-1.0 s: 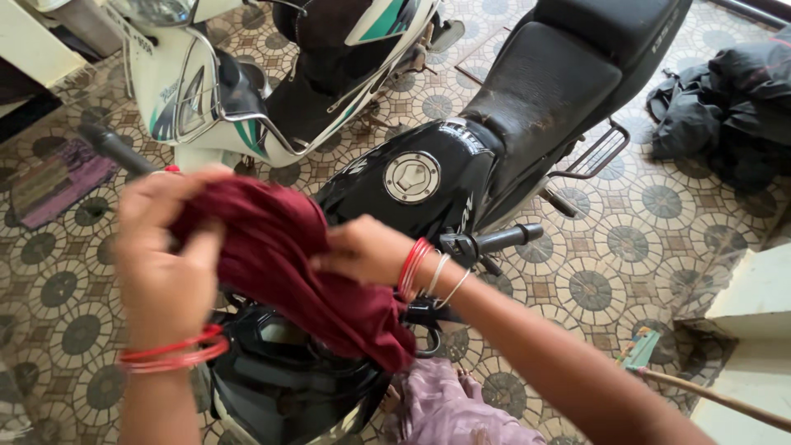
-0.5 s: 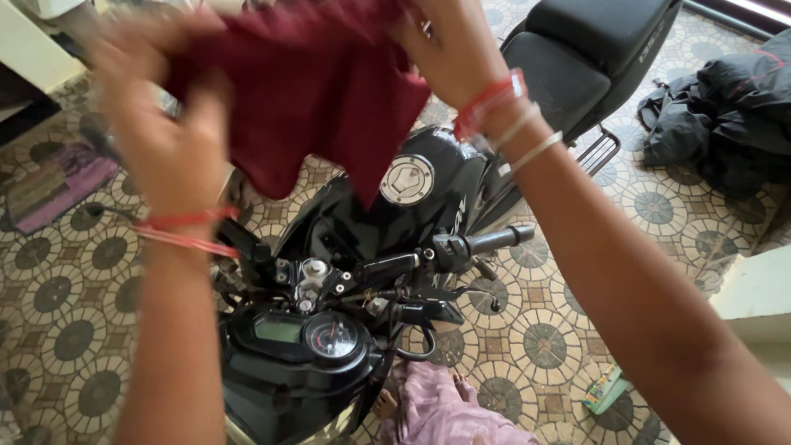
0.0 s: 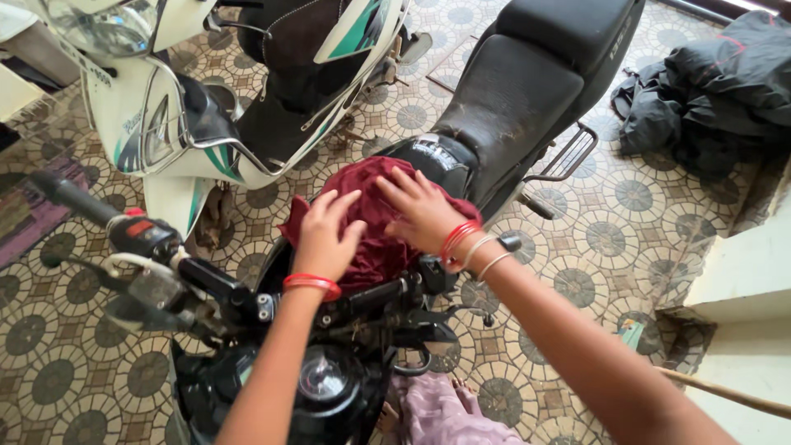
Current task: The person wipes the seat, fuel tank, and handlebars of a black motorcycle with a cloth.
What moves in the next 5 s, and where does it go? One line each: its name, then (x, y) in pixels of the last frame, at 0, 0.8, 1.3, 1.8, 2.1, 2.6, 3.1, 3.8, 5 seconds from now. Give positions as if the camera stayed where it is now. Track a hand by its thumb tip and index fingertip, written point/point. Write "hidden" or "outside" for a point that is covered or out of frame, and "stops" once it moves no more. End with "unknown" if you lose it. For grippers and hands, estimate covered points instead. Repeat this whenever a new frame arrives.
maroon cloth: (374, 220) (425, 224) (390, 232) (357, 229) (340, 238) (356, 257) (345, 236) (342, 228) (345, 257)
left hand: (361, 227)/(359, 198) (460, 210)/(454, 172) (372, 216)/(365, 188) (364, 285)/(331, 222) (377, 289)/(354, 213) (373, 255)/(351, 207) (324, 243)/(315, 213) (327, 275)/(298, 236) (369, 259)/(343, 206)
right hand: (386, 224)/(373, 181) (428, 236)/(460, 171) (345, 244)/(380, 182) (348, 313)/(337, 221) (357, 307)/(358, 210) (345, 275)/(356, 201) (307, 262)/(320, 200) (336, 302)/(301, 230) (373, 298)/(352, 201)

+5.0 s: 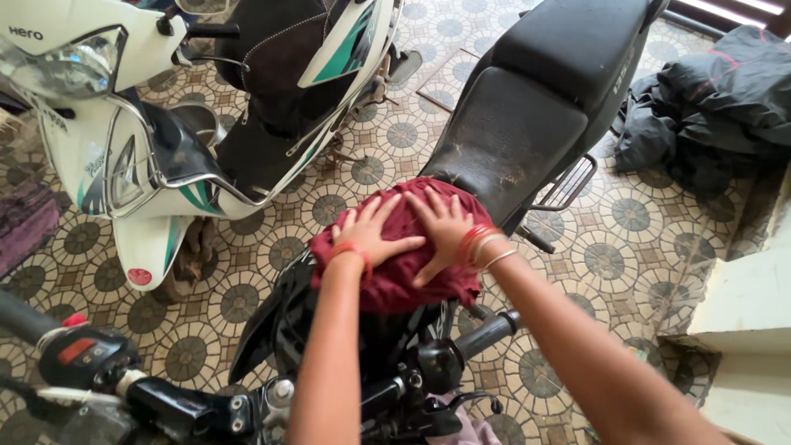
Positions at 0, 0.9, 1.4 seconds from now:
maroon cloth: (398, 247) (366, 189) (378, 279)
left hand: (422, 252)/(396, 196) (330, 168)/(323, 167) (394, 268)/(387, 230)
right hand: (424, 289)/(407, 193) (349, 164)/(343, 158) (397, 281)/(388, 221)

